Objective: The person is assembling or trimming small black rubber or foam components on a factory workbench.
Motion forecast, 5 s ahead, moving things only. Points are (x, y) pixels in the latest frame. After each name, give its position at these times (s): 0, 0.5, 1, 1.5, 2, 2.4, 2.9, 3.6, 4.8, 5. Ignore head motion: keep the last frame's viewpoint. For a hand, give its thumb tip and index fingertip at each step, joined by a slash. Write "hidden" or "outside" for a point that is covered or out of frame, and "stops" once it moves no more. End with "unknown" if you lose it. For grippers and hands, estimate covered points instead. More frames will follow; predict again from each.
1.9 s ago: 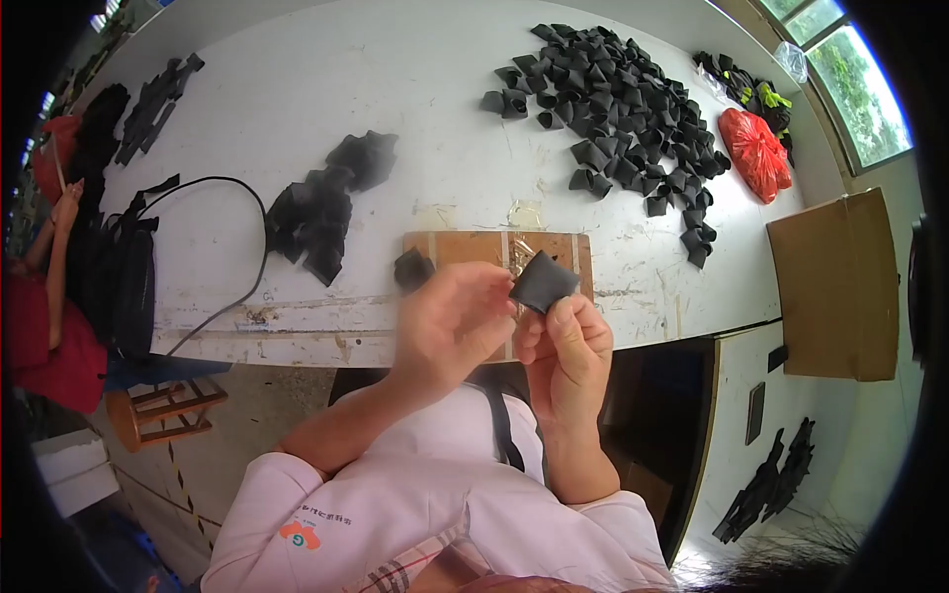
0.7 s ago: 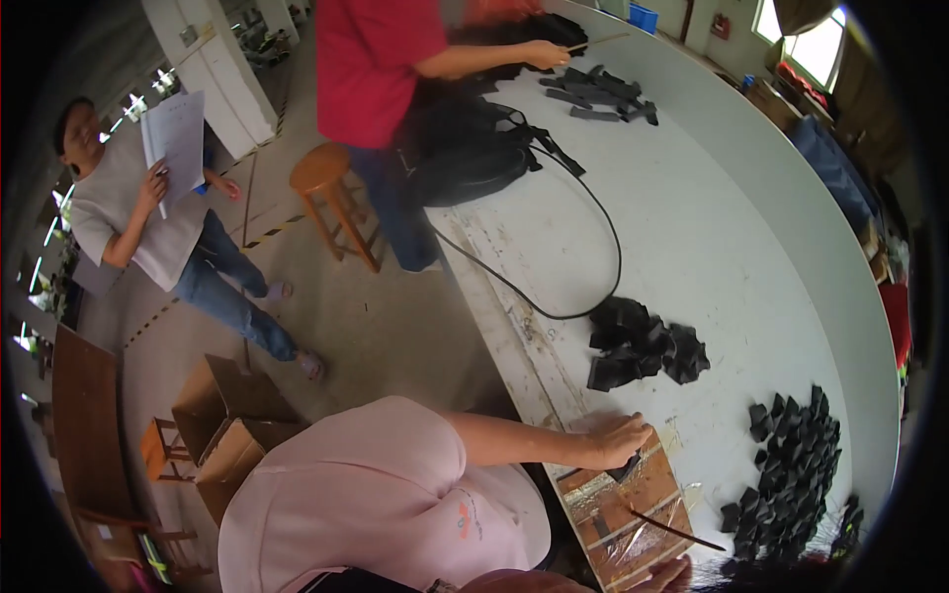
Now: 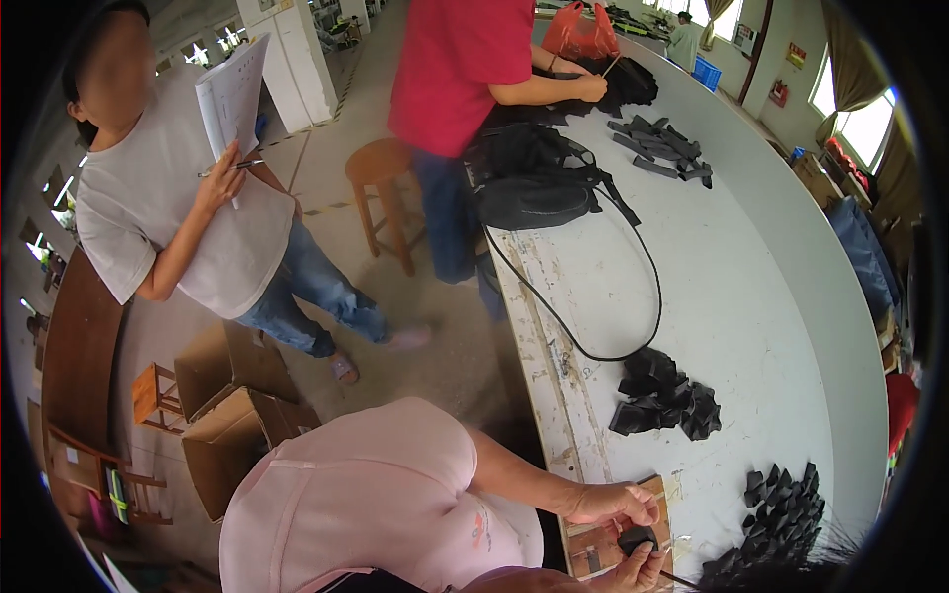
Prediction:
black rubber piece: (636, 541) (597, 557) (585, 558) (582, 557) (626, 534) (639, 546) (637, 571) (687, 579) stops
left hand: (652, 520)/(649, 524) (617, 545)/(612, 547) (604, 550)/(594, 551) (592, 553)/(592, 552) (613, 526)/(613, 525) (618, 543)/(622, 544) (620, 548)/(636, 550) (692, 569)/(710, 559) (689, 582)/(696, 583) (687, 581)/(693, 580)
right hand: (619, 528)/(625, 519) (604, 555)/(629, 546) (595, 553)/(620, 542) (592, 554)/(616, 541) (632, 555)/(642, 558) (608, 554)/(622, 556) (628, 578)/(622, 574) (691, 578)/(678, 576) (675, 587)/outside (667, 584)/(677, 586)

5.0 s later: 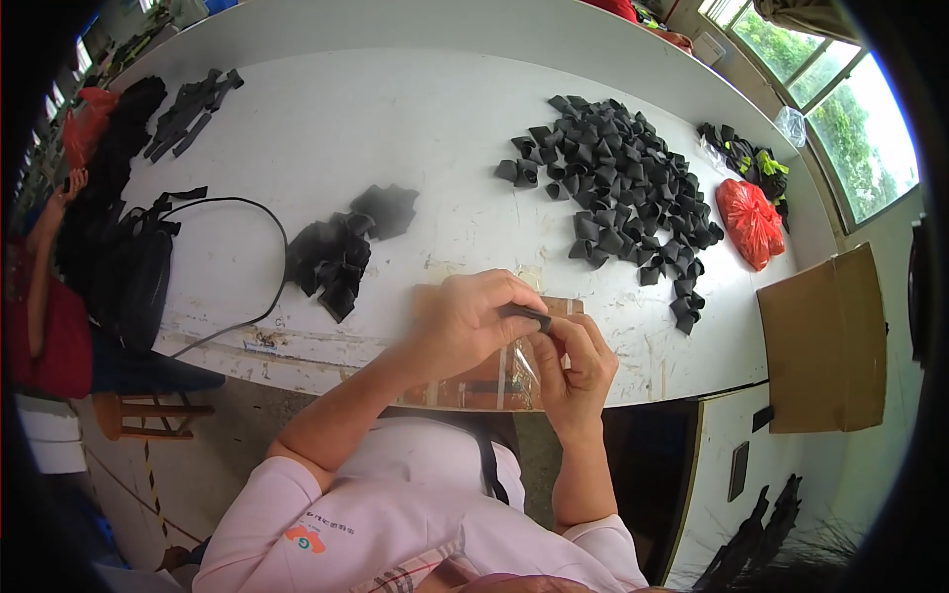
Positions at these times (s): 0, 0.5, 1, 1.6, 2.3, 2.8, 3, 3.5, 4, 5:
black rubber piece: (526, 316) (624, 209) hidden hidden hidden hidden hidden hidden hidden hidden
black rubber piece: hidden (432, 325) (439, 336) (448, 387) (449, 344) (473, 364) (500, 364) (524, 333) (528, 310) (534, 319)
left hand: (536, 322)/(542, 311) (431, 316)/(424, 293) (424, 330)/(422, 331) (436, 368)/(442, 374) (438, 356)/(437, 353) (465, 368)/(466, 350) (481, 358)/(481, 345) (514, 314)/(525, 301) (510, 297)/(521, 294) (525, 315)/(540, 309)
right hand: (533, 339)/(544, 329) (640, 265)/(639, 267) (452, 357)/(464, 344) (456, 380)/(455, 381) (459, 361)/(460, 350) (486, 370)/(482, 372) (516, 360)/(509, 373) (545, 304)/(534, 326) (524, 336)/(556, 309) (530, 325)/(541, 330)

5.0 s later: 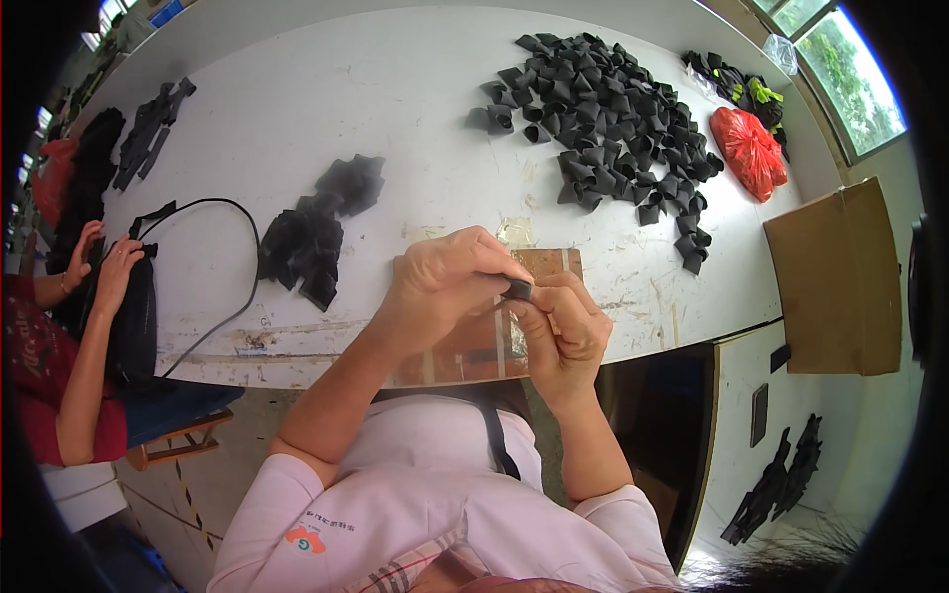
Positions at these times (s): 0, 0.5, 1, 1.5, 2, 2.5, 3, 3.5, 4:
black rubber piece: (516, 289) (579, 260) hidden hidden hidden hidden hidden hidden hidden
black rubber piece: hidden hidden hidden (379, 270) (426, 320) (436, 319) (420, 320) (429, 320) (462, 346)
black rubber piece: hidden hidden (428, 207) (437, 226) stops
left hand: (504, 287)/(520, 279) (457, 235)/(451, 234) (402, 223)/(410, 206) (385, 270)/(381, 258) (416, 321)/(410, 307) (412, 318)/(405, 312) (415, 322)/(413, 320) (417, 315)/(413, 308) (438, 338)/(443, 332)
right hand: (512, 297)/(526, 301) (578, 266)/(586, 284) (528, 326)/(514, 339) (443, 347)/(447, 345) (444, 304)/(437, 306) (432, 320)/(438, 318) (416, 346)/(425, 314) (441, 326)/(440, 320) (482, 341)/(476, 347)

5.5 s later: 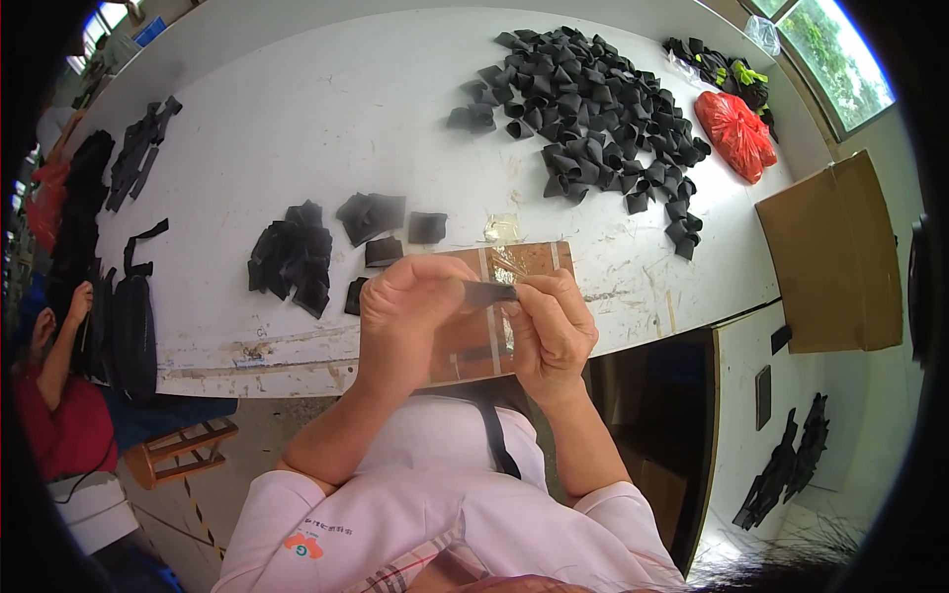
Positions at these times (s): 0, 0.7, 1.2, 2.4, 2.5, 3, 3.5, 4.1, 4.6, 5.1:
black rubber piece: (427, 227) (430, 227) (454, 322) (492, 323) (495, 318) (501, 286) (505, 288) (508, 287) (481, 284) (496, 278)
left hand: (455, 285)/(461, 281) (423, 228)/(413, 217) (424, 301)/(423, 298) (462, 316)/(465, 287) (463, 312)/(470, 280) (489, 277)/(496, 243) (496, 284)/(504, 266) (490, 281)/(499, 259) (442, 273)/(453, 262) (488, 283)/(493, 269)
right hand: (504, 300)/(510, 287) (496, 324)/(485, 336) (456, 334)/(464, 321) (510, 302)/(504, 330) (518, 291)/(510, 319) (510, 256)/(502, 283) (505, 252)/(497, 286) (508, 265)/(511, 271) (515, 297)/(512, 280) (508, 301)/(516, 285)

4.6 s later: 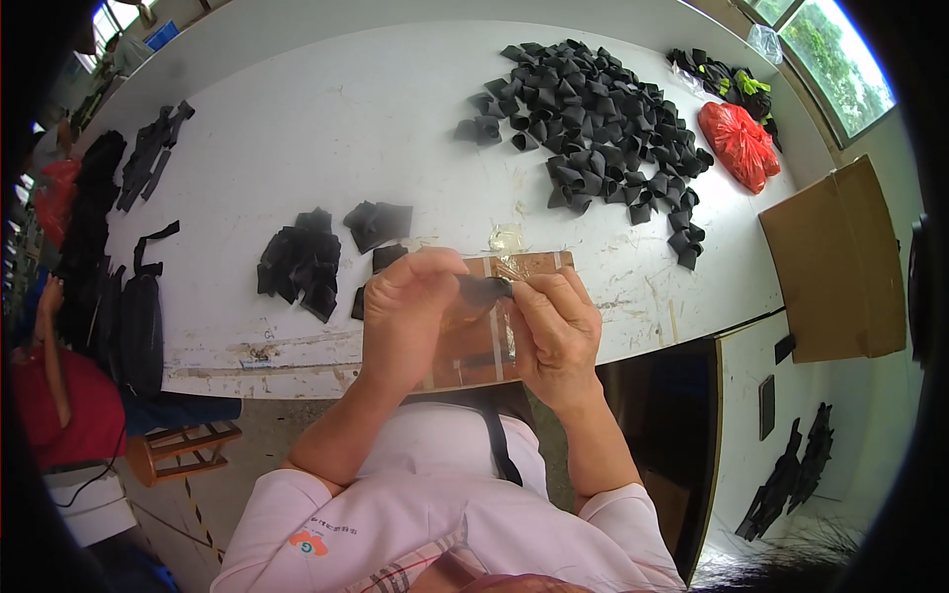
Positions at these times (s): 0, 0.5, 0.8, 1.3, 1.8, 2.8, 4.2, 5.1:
black rubber piece: hidden hidden hidden hidden hidden (468, 340) (460, 352) (460, 357)
left hand: (445, 278)/(456, 267) (490, 289)/(495, 275) (489, 300)/(485, 292) (353, 198)/(335, 190) (310, 210)/(306, 202) (432, 342)/(438, 321) (438, 385)/(443, 373) (440, 387)/(445, 373)
right hand: (515, 303)/(512, 286) (509, 307)/(516, 291) (514, 313)/(514, 285) (552, 234)/(561, 220) (417, 349)/(430, 344) (475, 333)/(472, 339) (459, 347)/(465, 349) (459, 350)/(454, 342)

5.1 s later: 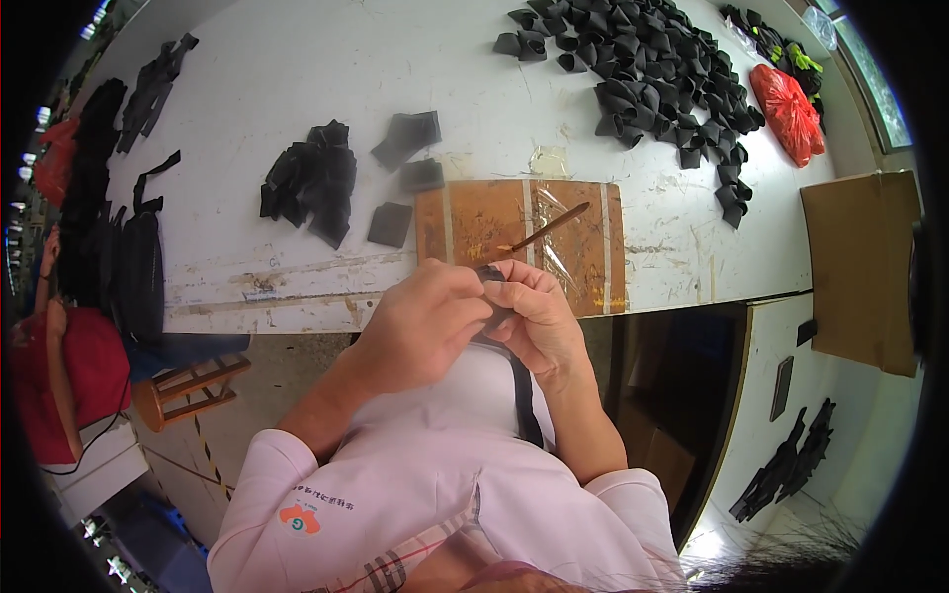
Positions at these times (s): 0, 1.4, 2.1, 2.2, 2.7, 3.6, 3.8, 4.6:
black rubber piece: (494, 294) (504, 288) (554, 231) (552, 226) (540, 201) (555, 215) (560, 211) hidden
left hand: (469, 327)/(477, 312) (483, 294)/(488, 269) (520, 216)/(534, 184) (528, 201)/(536, 156) (492, 177)/(512, 176) (525, 232)/(549, 225) (528, 226)/(547, 219) (402, 169)/(404, 158)
right hand: (493, 285)/(487, 275) (519, 293)/(521, 287) (575, 206)/(558, 225) (571, 201)/(553, 218) (558, 235)/(579, 209) (575, 232)/(578, 219) (575, 232)/(579, 214) (458, 253)/(471, 249)

